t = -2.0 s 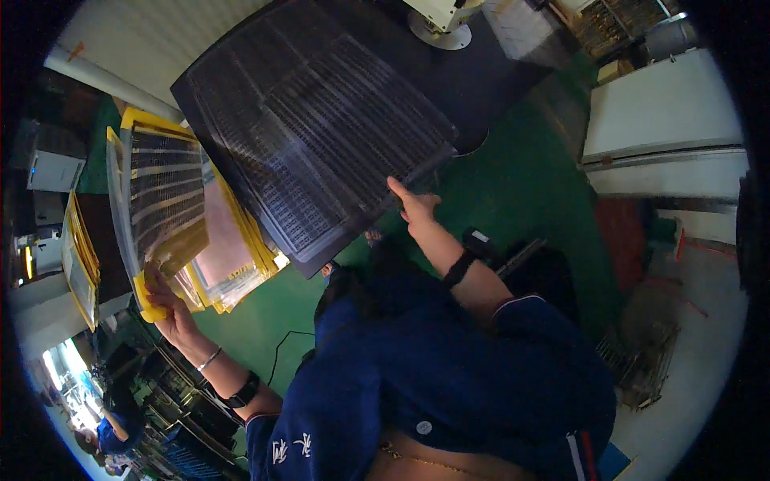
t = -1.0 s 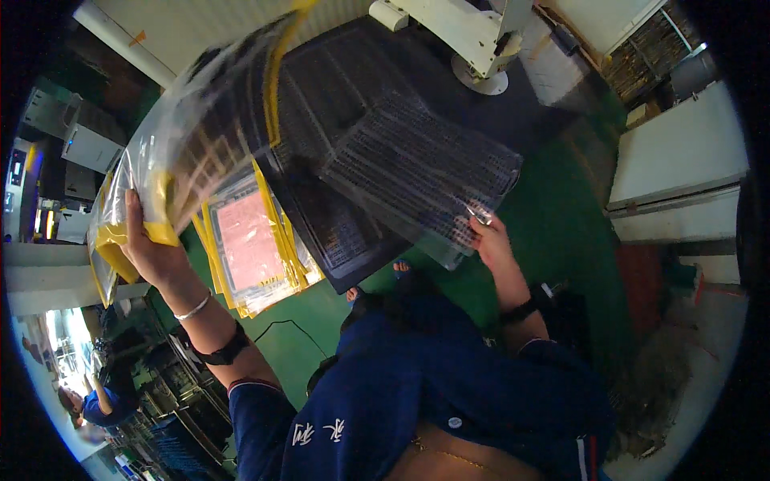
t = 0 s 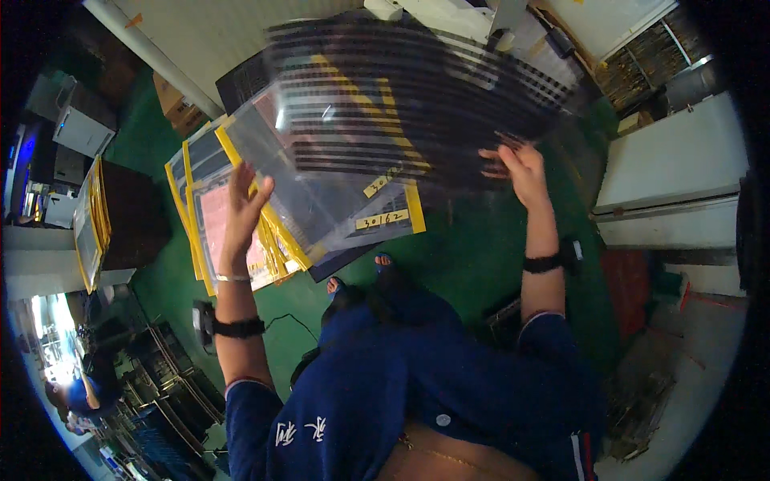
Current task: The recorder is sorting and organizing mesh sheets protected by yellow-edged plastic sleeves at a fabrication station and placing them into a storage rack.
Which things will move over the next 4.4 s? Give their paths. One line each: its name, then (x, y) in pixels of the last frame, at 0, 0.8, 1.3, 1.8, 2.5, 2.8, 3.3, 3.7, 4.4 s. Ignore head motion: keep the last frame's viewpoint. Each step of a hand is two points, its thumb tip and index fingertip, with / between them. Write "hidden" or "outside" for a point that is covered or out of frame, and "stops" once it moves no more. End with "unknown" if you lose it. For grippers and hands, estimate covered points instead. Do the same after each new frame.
dark patterned transparent mesh sheet: (415, 106) (481, 147) (487, 299) (409, 317) (406, 307) (398, 292) (382, 253) hidden hidden
yellow-edged sleeve 30162 with dark mesh: (367, 204) (367, 204) (367, 204) (383, 216) (396, 215) (395, 226) (389, 220) (392, 204) (387, 206)
left hand: (268, 186)/(243, 165) (338, 235)/(338, 217) (384, 250)/(386, 243) (373, 223)/(374, 220) (348, 232)/(358, 220) (318, 244)/(318, 241) (318, 265)/(326, 258) (326, 280)/(323, 259) (298, 230)/(310, 232)
right hand: (503, 146)/(498, 130) (531, 211)/(532, 200) (470, 382)/(466, 367) (429, 393)/(425, 395) (437, 353)/(440, 348) (427, 343)/(430, 339) (395, 262)/(392, 255) (381, 224)/(399, 223) (403, 146)/(402, 146)

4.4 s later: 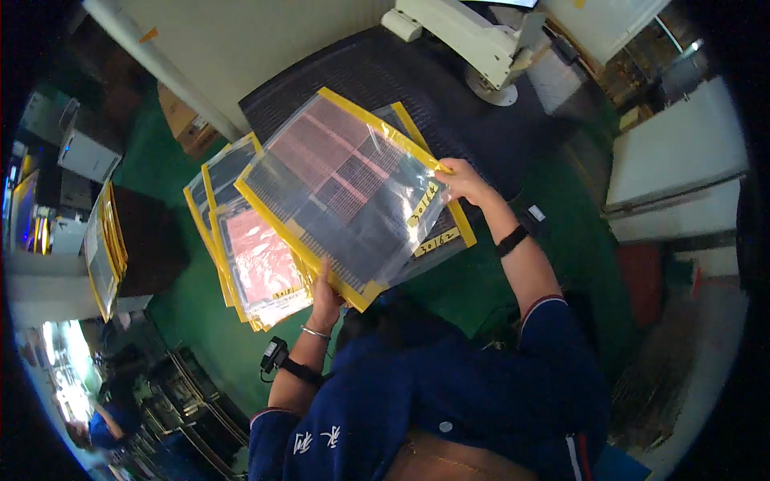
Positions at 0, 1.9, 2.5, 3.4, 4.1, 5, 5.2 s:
yellow-edged sleeve 30164 with pink and dark mesh: (343, 192) (170, 352) (146, 400) (99, 393) (80, 381) (99, 355) (107, 359)
yellow-edged sleeve 30162 with dark mesh: (427, 238) hidden hidden hidden (110, 414) (135, 451) (141, 456)
left hand: (329, 261)/(340, 262) (188, 393)/(180, 379) (184, 423)/(181, 418) (147, 409)/(149, 410) (135, 405)/(138, 408) outside outside
right hand: (437, 172)/(435, 171) (206, 325)/(201, 303) (170, 353)/(169, 347) (121, 353)/(121, 354) (109, 349)/(111, 349) (89, 327)/(90, 325) (97, 327)/(98, 324)

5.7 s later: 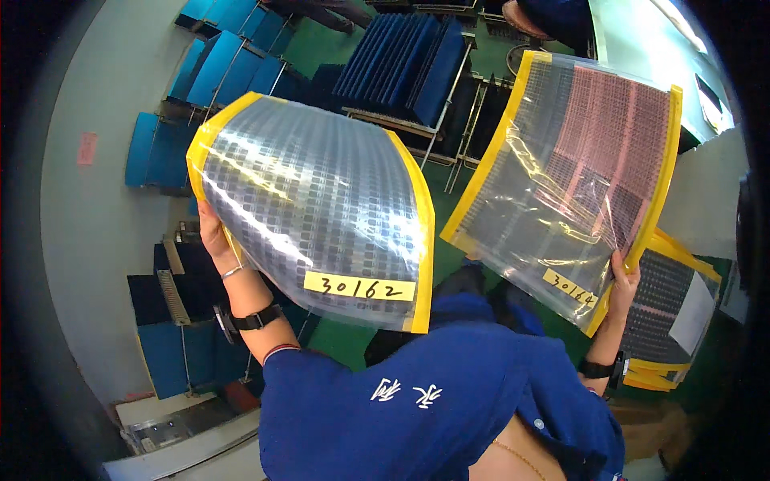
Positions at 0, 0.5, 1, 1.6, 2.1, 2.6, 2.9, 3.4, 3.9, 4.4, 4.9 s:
yellow-edged sleeve 30164 with pink and dark mesh: (568, 186) (574, 189) (565, 250) (639, 239) (628, 242) stops
yellow-edged sleeve 30162 with dark mesh: (319, 210) (316, 189) (343, 80) (357, 79) (355, 40) (494, 130) (521, 122) (367, 71) (423, 135) (417, 103) (427, 115)
left hand: (202, 202)/(213, 174) (217, 186)/(223, 159) (254, 67)/(268, 52) (316, 61)/(326, 61) (275, 88)/(283, 80) (348, 204)/(384, 194) (328, 169)/(353, 149) (279, 108)/(288, 100) (339, 133)/(323, 108) (399, 112)/(400, 115) (381, 103)/(383, 116)
right hand: (618, 255)/(620, 245) (620, 259)/(621, 254) (542, 334)/(550, 333) (620, 292)/(620, 294) (452, 111)/(427, 123) (471, 70)/(448, 35) (493, 68)/(464, 44) (441, 45)/(454, 18) (468, 90)/(469, 77) (475, 70)/(459, 81) (449, 127)/(448, 141)

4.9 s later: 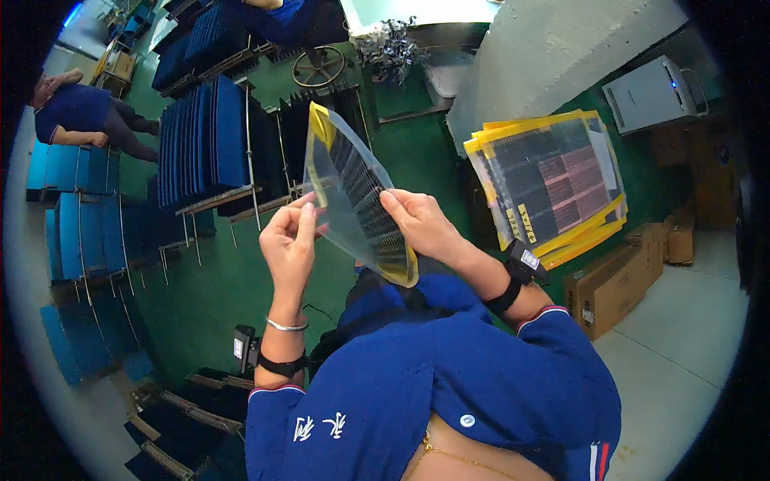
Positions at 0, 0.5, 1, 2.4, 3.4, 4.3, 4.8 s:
yellow-edged sleeve 30162 with dark mesh: (357, 195) (354, 210) (352, 207) (338, 198) (342, 213) (342, 195) (326, 188)
left hand: (308, 206)/(316, 218) (316, 219)/(320, 197) (339, 187)/(350, 195) (302, 188)/(300, 192) (341, 186)/(327, 192) (301, 205)/(298, 216) (278, 201)/(277, 214)
right hand: (385, 196)/(383, 207) (371, 208)/(371, 213) (374, 199)/(368, 209) (382, 178)/(388, 183) (358, 201)/(363, 201) (396, 167)/(396, 160) (393, 160)/(392, 148)

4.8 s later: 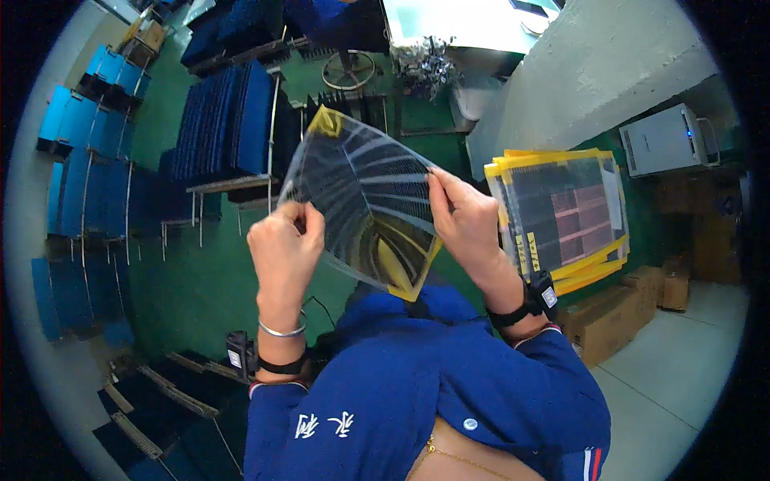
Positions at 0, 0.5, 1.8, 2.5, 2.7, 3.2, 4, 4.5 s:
yellow-edged sleeve 30162 with dark mesh: (363, 202) (361, 206) (313, 151) (312, 122) (293, 124) (256, 249) (271, 313) (282, 297)
left hand: (310, 207)/(306, 220) (307, 214)/(301, 222) (402, 244)/(402, 207) (269, 241)/(273, 230) (262, 238)/(277, 224) (261, 273)/(252, 264) (299, 316)/(291, 323) (304, 297)/(294, 306)
right hand: (435, 184)/(436, 172) (433, 186)/(432, 176) (380, 211)/(374, 199) (361, 211)/(364, 176) (360, 210)/(359, 176) (364, 149)/(371, 137) (232, 222)/(226, 220) (262, 207)/(264, 201)

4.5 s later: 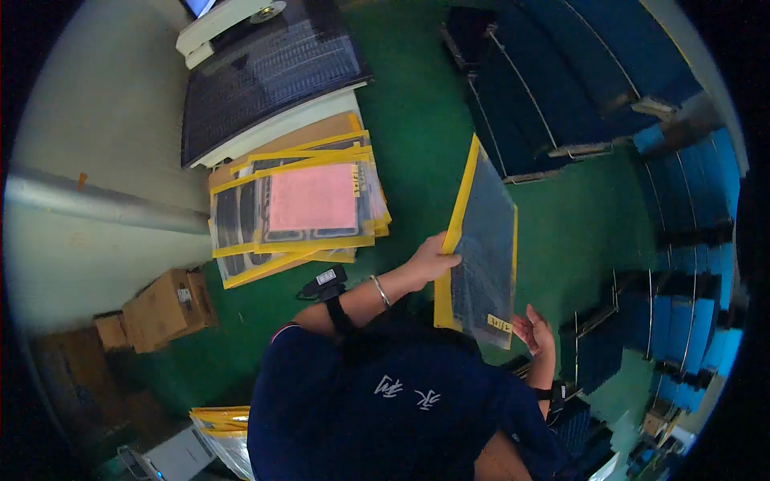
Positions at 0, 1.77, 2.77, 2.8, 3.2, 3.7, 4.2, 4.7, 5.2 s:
yellow-edged sleeve 30162 with dark mesh: (481, 247) (560, 113) (413, 56) (410, 55) (404, 55) (396, 68) (381, 76) (383, 81) (389, 80)
yellow-edged sleeve with plain pink sheet: (313, 198) (308, 236) (329, 262) (328, 262) (296, 242) (303, 264) (327, 267) (326, 269) (278, 243)
left hand: (462, 258)/(465, 243) (315, 287)/(316, 286) (371, 296)/(364, 313) (370, 296)/(364, 312) (274, 267)/(277, 270) (312, 290)/(317, 293) (372, 293)/(378, 311) (367, 295)/(366, 300) (262, 280)/(257, 283)
right hand: (531, 306)/(529, 309) (589, 179)/(593, 168) (476, 88)/(478, 79) (474, 89)/(476, 79) (464, 86)/(466, 76) (456, 93)/(456, 83) (443, 95)/(444, 87) (444, 98)/(443, 89) (448, 101)/(448, 93)

